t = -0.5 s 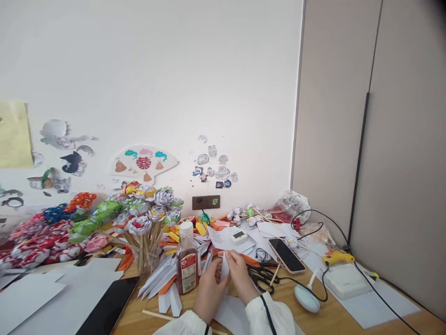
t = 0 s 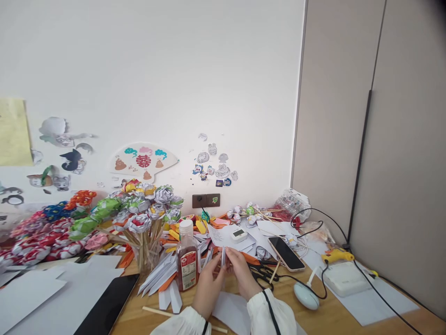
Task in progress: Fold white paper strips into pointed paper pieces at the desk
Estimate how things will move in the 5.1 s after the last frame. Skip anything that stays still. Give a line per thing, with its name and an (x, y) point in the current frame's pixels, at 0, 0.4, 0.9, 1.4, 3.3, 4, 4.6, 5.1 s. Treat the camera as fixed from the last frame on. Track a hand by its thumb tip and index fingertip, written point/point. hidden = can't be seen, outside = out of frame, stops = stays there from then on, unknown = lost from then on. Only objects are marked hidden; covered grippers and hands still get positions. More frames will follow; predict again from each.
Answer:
white paper strip: (224, 258) (220, 255) (220, 259) (219, 260) (218, 265) (219, 270) stops
left hand: (225, 266)/(225, 252) (217, 262)/(221, 254) (220, 260)/(224, 260) (221, 257)/(220, 271) (222, 257)/(223, 264) (221, 258)/(224, 262) (222, 260)/(225, 259) (222, 260)/(225, 263)
right hand: (228, 248)/(220, 251) (226, 250)/(223, 259) (224, 252)/(221, 259) (224, 253)/(220, 260) (224, 255)/(219, 259) (223, 257)/(222, 258) stops

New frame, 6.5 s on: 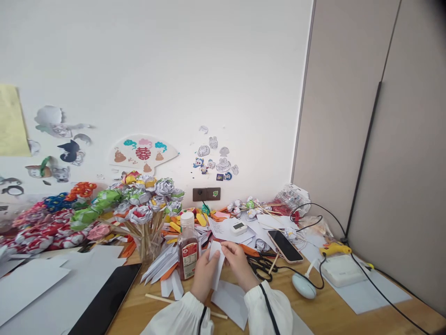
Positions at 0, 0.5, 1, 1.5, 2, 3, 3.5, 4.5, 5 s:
white paper strip: (217, 263) (216, 272) (218, 271) (217, 272) (223, 260) (221, 262) (221, 263) (216, 243) (217, 243)
left hand: (220, 250)/(223, 247) (218, 252)/(219, 244) (216, 250)/(216, 246) (216, 249)/(216, 249) (218, 250)/(218, 253) (220, 254)/(217, 267) (219, 256)/(217, 265) (215, 250)/(214, 261) (218, 249)/(218, 261)
right hand: (221, 246)/(218, 246) (222, 253)/(217, 241) (223, 248)/(221, 255) (221, 250)/(221, 259) (226, 246)/(223, 250) (223, 250)/(222, 254) (222, 252)/(220, 255) (221, 258)/(217, 250) (221, 254)/(220, 252)

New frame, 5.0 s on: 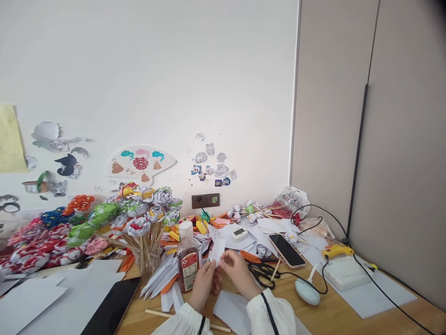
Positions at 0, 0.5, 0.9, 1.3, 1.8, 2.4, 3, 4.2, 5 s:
white paper strip: (217, 251) (216, 250) (218, 250) (219, 249) (217, 248) (219, 247) (218, 248) (218, 249) (220, 265)
left hand: (218, 258)/(219, 271) (217, 259)/(216, 269) (219, 260)/(216, 271) (223, 262)/(219, 271) (222, 261)/(217, 270) (225, 262)/(219, 272) (225, 263)/(218, 273) (225, 264)/(221, 274) (221, 263)/(222, 263)
right hand: (222, 263)/(221, 261) (223, 262)/(222, 263) (223, 263)/(222, 263) (224, 262)/(222, 263) (225, 259)/(222, 253) (226, 260)/(223, 249) (225, 262)/(223, 251) (225, 262)/(222, 254) (227, 252)/(222, 261)

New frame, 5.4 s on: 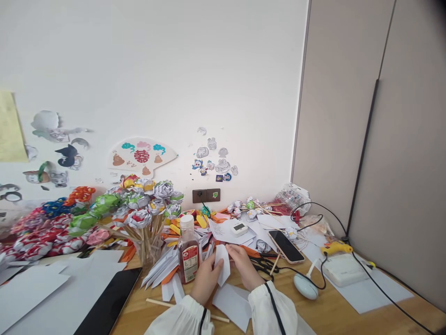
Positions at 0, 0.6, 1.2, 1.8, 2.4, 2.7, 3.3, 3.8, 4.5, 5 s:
white paper strip: (223, 263) (221, 265) (220, 269) (222, 271) (220, 268) (220, 269) (222, 270) (226, 270) stops
left hand: (222, 259)/(226, 255) (222, 256)/(225, 260) (222, 254)/(224, 259) (223, 257)/(226, 263) (219, 254)/(221, 262) (216, 251)/(220, 253) (217, 251)/(223, 253) (220, 251)/(225, 258) (225, 256)/(227, 257) (222, 254)/(227, 257)
right hand: (228, 246)/(222, 250) (224, 251)/(222, 254) (223, 252)/(223, 258) (224, 249)/(223, 254) (224, 252)/(220, 257) (223, 252)/(219, 255) (223, 253)/(220, 254) (222, 253)/(221, 253) (226, 250)/(223, 251) (225, 250)/(222, 251)

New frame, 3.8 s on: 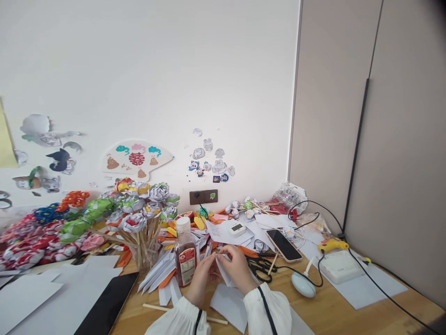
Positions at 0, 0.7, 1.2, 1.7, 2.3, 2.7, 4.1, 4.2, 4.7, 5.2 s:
white paper strip: (224, 272) (226, 273) (225, 272) (226, 273) (222, 275) (220, 278) (221, 266) (221, 262) (224, 258) (225, 259)
right hand: (220, 255)/(219, 254) (223, 251)/(220, 253) (223, 251)/(220, 253) (222, 253)/(219, 255) (221, 255)/(221, 258) (220, 257)/(220, 260) (223, 249)/(221, 254) (226, 248)/(223, 255) (231, 260)/(230, 260) (232, 255)/(227, 252)

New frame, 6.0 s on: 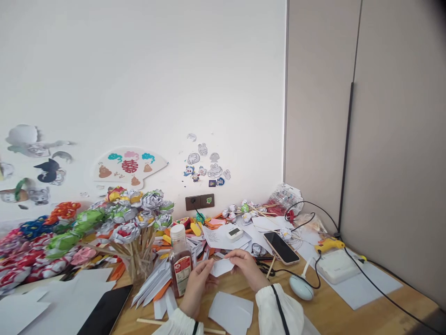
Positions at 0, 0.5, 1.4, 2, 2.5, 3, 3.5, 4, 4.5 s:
white paper strip: (222, 267) (224, 269) (223, 270) (224, 277) (224, 280) (224, 276) (223, 272) (221, 267) (223, 263)
left hand: (214, 261)/(217, 261) (219, 265)/(218, 266) (217, 264)/(217, 269) (219, 268)/(219, 277) (222, 271)/(222, 278) (220, 268)/(220, 276) (218, 263)/(218, 269) (221, 268)/(218, 266) (221, 266)/(218, 261)
right hand: (230, 258)/(226, 258) (227, 257)/(226, 264) (227, 262)/(227, 263) (224, 269)/(223, 271) (225, 270)/(223, 272) (228, 264)/(223, 267) (230, 261)/(226, 258) (230, 256)/(227, 255) (230, 257)/(232, 248)

